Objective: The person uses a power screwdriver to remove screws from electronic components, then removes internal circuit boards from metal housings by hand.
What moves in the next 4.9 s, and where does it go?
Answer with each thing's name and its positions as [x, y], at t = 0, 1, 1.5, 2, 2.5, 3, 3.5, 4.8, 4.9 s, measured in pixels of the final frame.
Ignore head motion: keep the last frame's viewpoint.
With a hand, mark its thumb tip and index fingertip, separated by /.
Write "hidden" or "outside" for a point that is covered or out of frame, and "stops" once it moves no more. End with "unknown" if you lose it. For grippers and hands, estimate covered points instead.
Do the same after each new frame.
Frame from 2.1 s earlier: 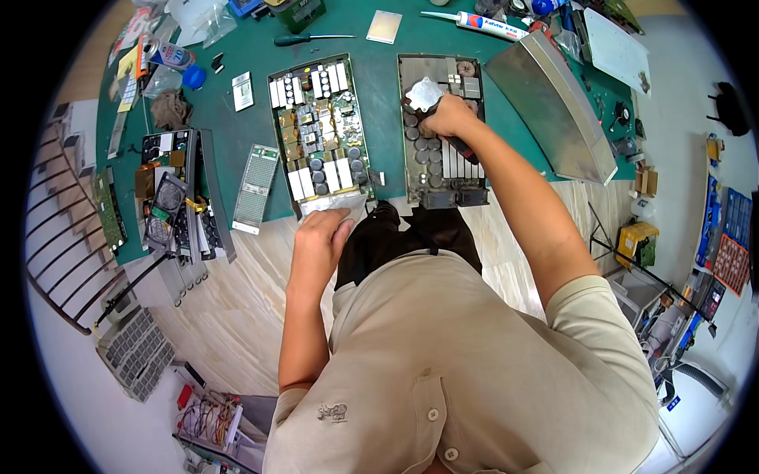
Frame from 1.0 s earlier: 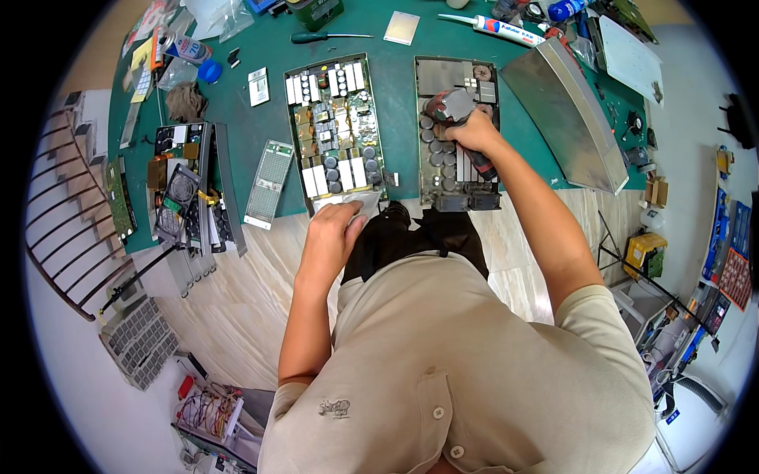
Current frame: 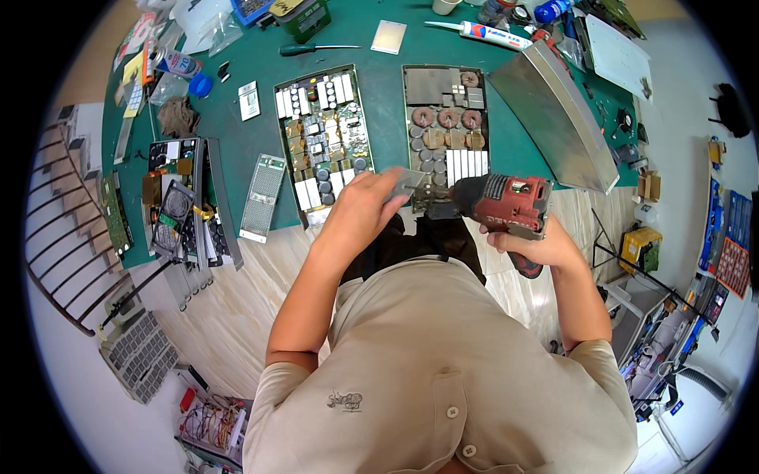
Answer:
red and black cordless power screwdriver: [506, 205] [450, 98] [444, 97] [426, 86] [433, 96] [439, 93] stops
small clear plastic bag: [406, 182] [352, 223] [351, 218] [360, 209] [360, 205] [356, 213] stops
left hand: [404, 197]/[401, 174] [356, 239]/[350, 229] [353, 235]/[347, 225] [362, 227]/[357, 216] [361, 222]/[358, 212] [358, 228]/[355, 218] stops
right hand: [495, 240]/[486, 216] [444, 124]/[449, 122] [441, 123]/[445, 118] [437, 111]/[440, 103] [426, 119]/[435, 116] [433, 120]/[439, 115] [440, 125]/[445, 121] [439, 125]/[443, 117] [439, 122]/[444, 113]

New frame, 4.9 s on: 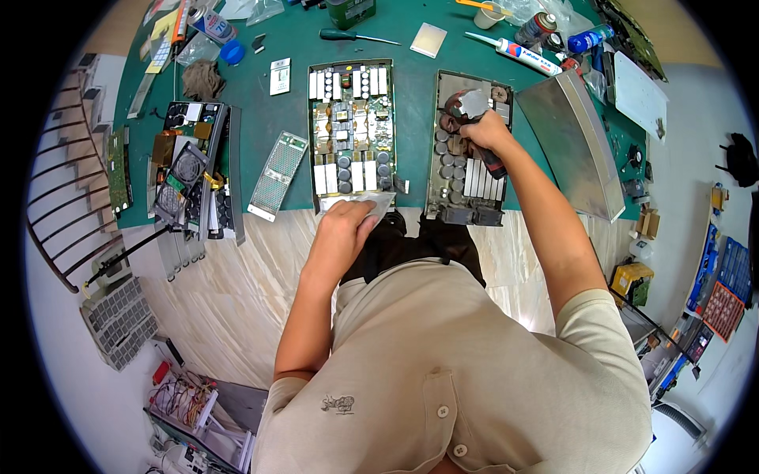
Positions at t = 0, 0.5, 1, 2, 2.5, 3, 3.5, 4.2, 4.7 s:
red and black cordless power screwdriver: [470, 109] [471, 111] [483, 117] [545, 161] [503, 121] [498, 118] [489, 114] [490, 114] [484, 111]
small clear plastic bag: [377, 203] [376, 205] [377, 203] [406, 187] [385, 208] [383, 207] [384, 203] stops
left hand: [375, 218]/[373, 205] [373, 221]/[371, 207] [375, 218]/[372, 203] [404, 205]/[403, 195] [383, 226]/[382, 214] [382, 223]/[379, 211] stops
right hand: [464, 131]/[470, 124] [461, 134]/[469, 131] [472, 139]/[475, 135] [525, 183]/[524, 163] [493, 141]/[493, 133] [490, 139]/[491, 136] [485, 135]/[489, 130] [484, 137]/[488, 134] [477, 132]/[485, 134]

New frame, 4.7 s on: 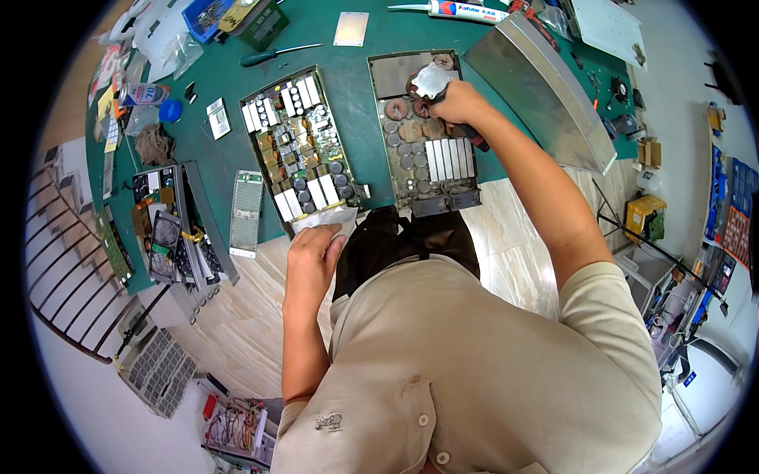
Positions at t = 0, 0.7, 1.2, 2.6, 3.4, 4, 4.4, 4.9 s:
red and black cordless power screwdriver: [431, 87] [434, 83] [431, 82] [453, 94] [514, 209] [520, 133] [497, 75] [492, 63]
small clear plastic bag: [339, 219] [341, 212] [345, 214] [337, 220] [403, 182] [395, 185] [400, 168] [383, 172]
left hand: [341, 239]/[337, 227] [344, 228]/[339, 217] [346, 231]/[341, 219] [338, 237]/[333, 225] [405, 199]/[397, 196] [397, 207]/[394, 197] [403, 193]/[398, 183] [387, 196]/[383, 185]
right hand: [428, 112]/[439, 111] [429, 110]/[439, 107] [434, 110]/[441, 107] [446, 119]/[449, 112] [497, 246]/[486, 221] [505, 153]/[507, 134] [481, 94]/[486, 87] [474, 80]/[482, 77]

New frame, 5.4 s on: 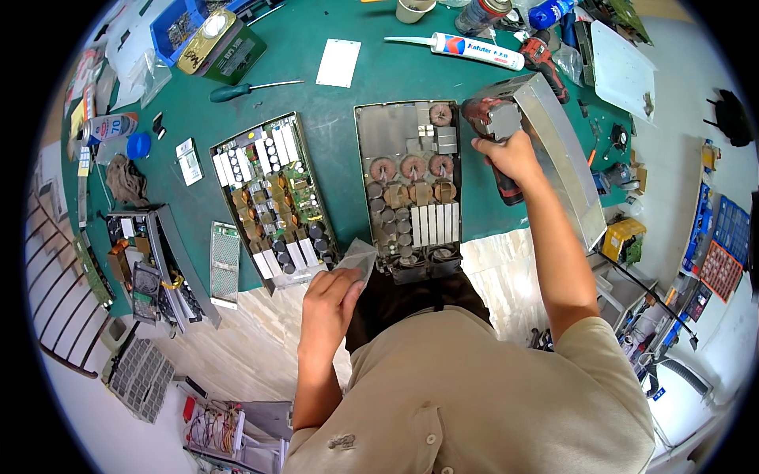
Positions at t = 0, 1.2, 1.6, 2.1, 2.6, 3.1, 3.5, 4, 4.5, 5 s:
red and black cordless power screwdriver: [495, 122] [481, 107] [483, 102] [476, 99] [474, 99] [489, 103] [486, 103] [485, 103] stops
small clear plastic bag: [358, 258] [359, 249] [355, 251] [344, 264] [338, 269] [340, 268] [336, 271] stops
left hand: [360, 284]/[357, 274] [361, 272]/[357, 261] [355, 276]/[352, 264] [344, 288]/[339, 276] [339, 293]/[334, 279] stops
right hand: [474, 142]/[484, 132] [465, 129]/[472, 122] [467, 125]/[474, 127] [465, 124]/[473, 128] [466, 127]/[475, 120] stops

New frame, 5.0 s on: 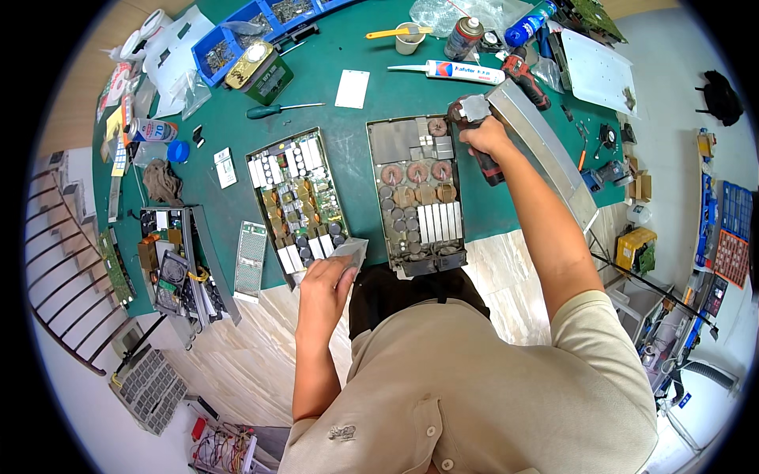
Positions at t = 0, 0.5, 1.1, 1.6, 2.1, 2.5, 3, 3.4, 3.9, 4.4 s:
red and black cordless power screwdriver: [470, 113] [496, 133] [512, 218] [466, 127] [446, 121] [448, 123] [450, 126] [431, 117] [427, 112] [424, 103]
small clear plastic bag: [352, 251] [364, 236] [407, 193] [372, 236] [372, 241] [371, 240] [369, 236] [367, 232] [366, 239] [357, 257]
left hand: [353, 272]/[349, 259] [369, 250]/[363, 232] [408, 215]/[405, 205] [379, 260]/[375, 247] [377, 268]/[372, 253] [374, 267]/[370, 253] unknown
right hand: [462, 138]/[469, 131] [482, 161]/[482, 140] [499, 255]/[490, 233] [459, 152]/[457, 135] [443, 142]/[440, 127] [444, 144]/[439, 125] [446, 148]/[442, 130] [442, 133]/[439, 119] [431, 135]/[433, 123] [427, 128]/[432, 122]

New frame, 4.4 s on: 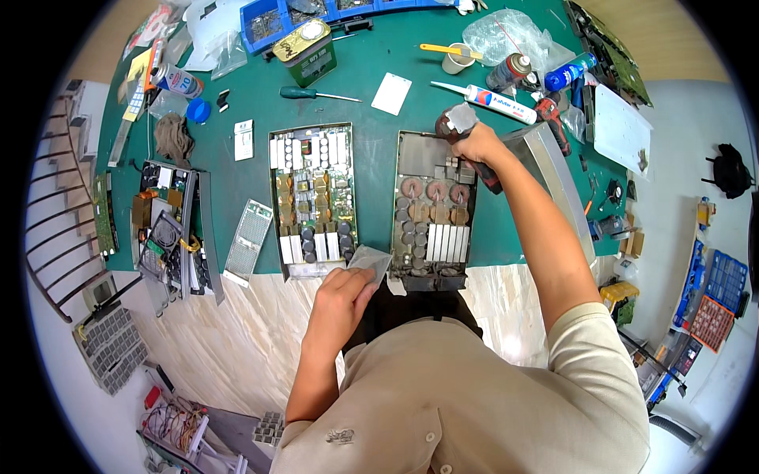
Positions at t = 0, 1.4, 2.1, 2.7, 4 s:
red and black cordless power screwdriver: [458, 124] [477, 138] [472, 147] stops
small clear plastic bag: [370, 262] [378, 260] [385, 247] [378, 249] [377, 246]
left hand: [372, 288]/[371, 273] [377, 283]/[376, 266] [385, 273]/[382, 258] [380, 276]/[377, 261] [378, 275]/[375, 258]
right hand: [455, 149]/[460, 144] [468, 160]/[468, 149] stops

